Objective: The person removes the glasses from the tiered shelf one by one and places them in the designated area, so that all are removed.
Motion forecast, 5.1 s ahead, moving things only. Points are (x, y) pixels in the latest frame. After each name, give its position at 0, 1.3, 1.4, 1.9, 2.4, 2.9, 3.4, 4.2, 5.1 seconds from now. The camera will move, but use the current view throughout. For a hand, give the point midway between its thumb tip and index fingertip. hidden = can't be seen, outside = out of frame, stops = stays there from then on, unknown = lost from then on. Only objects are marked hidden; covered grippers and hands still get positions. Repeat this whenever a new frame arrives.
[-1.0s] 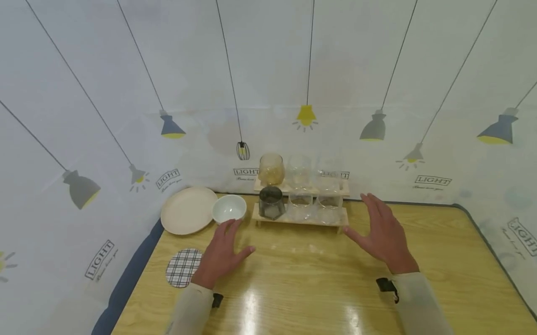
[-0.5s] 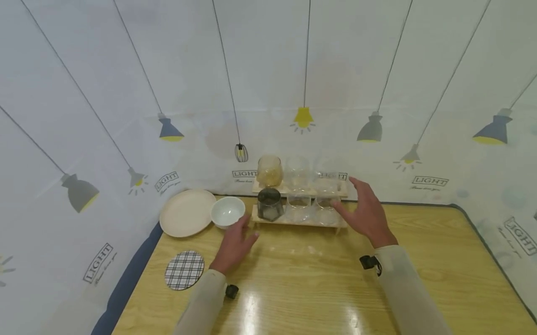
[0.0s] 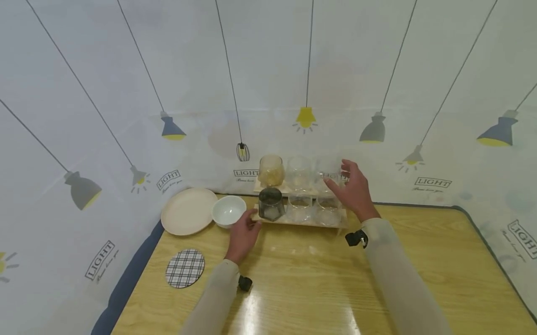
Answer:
clear faceted glass: (329, 175) (362, 181) (367, 184) (375, 210) (368, 223) stops
right hand: (332, 169) (361, 177) (366, 180) (373, 204) (368, 217) (369, 210) (363, 194) (321, 168) (300, 165)

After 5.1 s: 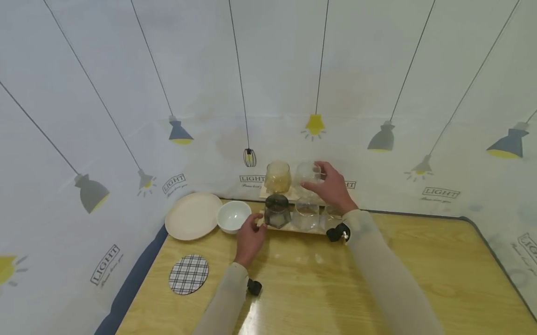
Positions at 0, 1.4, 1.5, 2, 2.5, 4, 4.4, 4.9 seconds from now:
clear faceted glass: (307, 177) (382, 192) (389, 196) (415, 214) (417, 227) (409, 237) stops
right hand: (307, 171) (380, 187) (385, 192) (413, 205) (412, 221) (410, 211) (389, 198) (352, 183)

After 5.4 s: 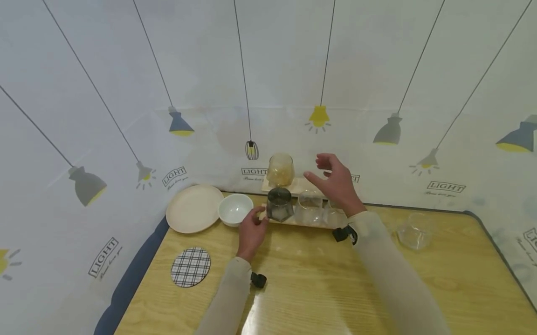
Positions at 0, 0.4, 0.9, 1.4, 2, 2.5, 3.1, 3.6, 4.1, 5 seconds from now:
amber faceted glass: (281, 170) (280, 170) (281, 170) (297, 167) (343, 179) (392, 188) (437, 204) (464, 219) (458, 233) (455, 235)
right hand: (310, 165) (287, 161) (282, 164) (299, 162) (345, 172) (394, 182) (439, 197) (464, 210) (456, 224) (460, 225)

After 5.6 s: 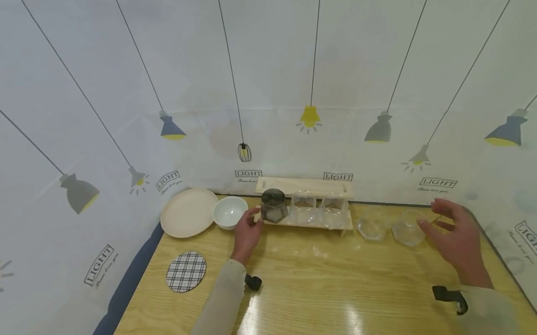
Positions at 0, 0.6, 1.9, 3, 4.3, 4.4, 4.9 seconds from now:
clear faceted glass: (333, 212) (333, 212) (343, 220) (378, 255) stops
right hand: (418, 206) (356, 200) (342, 214) (377, 245) (334, 210) (327, 208) (308, 203)

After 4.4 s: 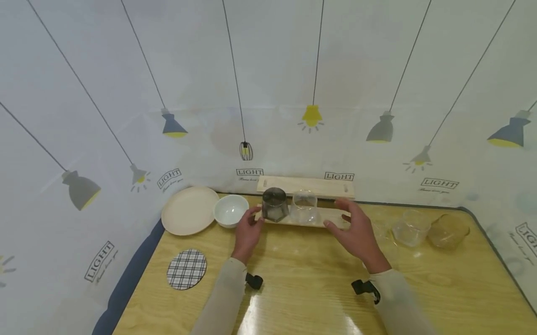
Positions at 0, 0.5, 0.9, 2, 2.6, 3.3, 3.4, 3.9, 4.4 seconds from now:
clear faceted glass: (305, 207) (304, 207) (304, 208) (372, 227) (422, 241) (425, 256) (424, 258) stops
right hand: (328, 208) (309, 202) (304, 204) (371, 221) (419, 237) (427, 250) (424, 251) (423, 252) (426, 246)

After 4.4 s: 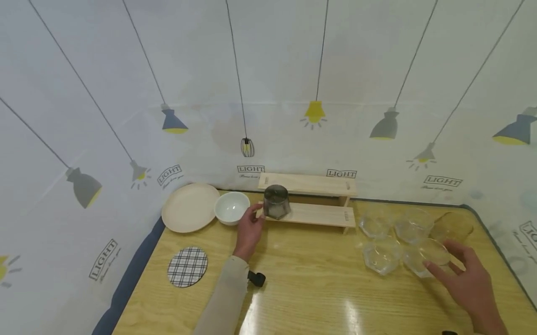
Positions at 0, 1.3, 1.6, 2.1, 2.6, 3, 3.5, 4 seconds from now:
smoky gray faceted glass: (277, 202) (277, 202) (277, 202) (279, 205) (301, 216) (351, 224) (425, 238) (478, 248)
right hand: (429, 244) (307, 207) (287, 198) (279, 201) (304, 212) (352, 219) (420, 230) (475, 237)

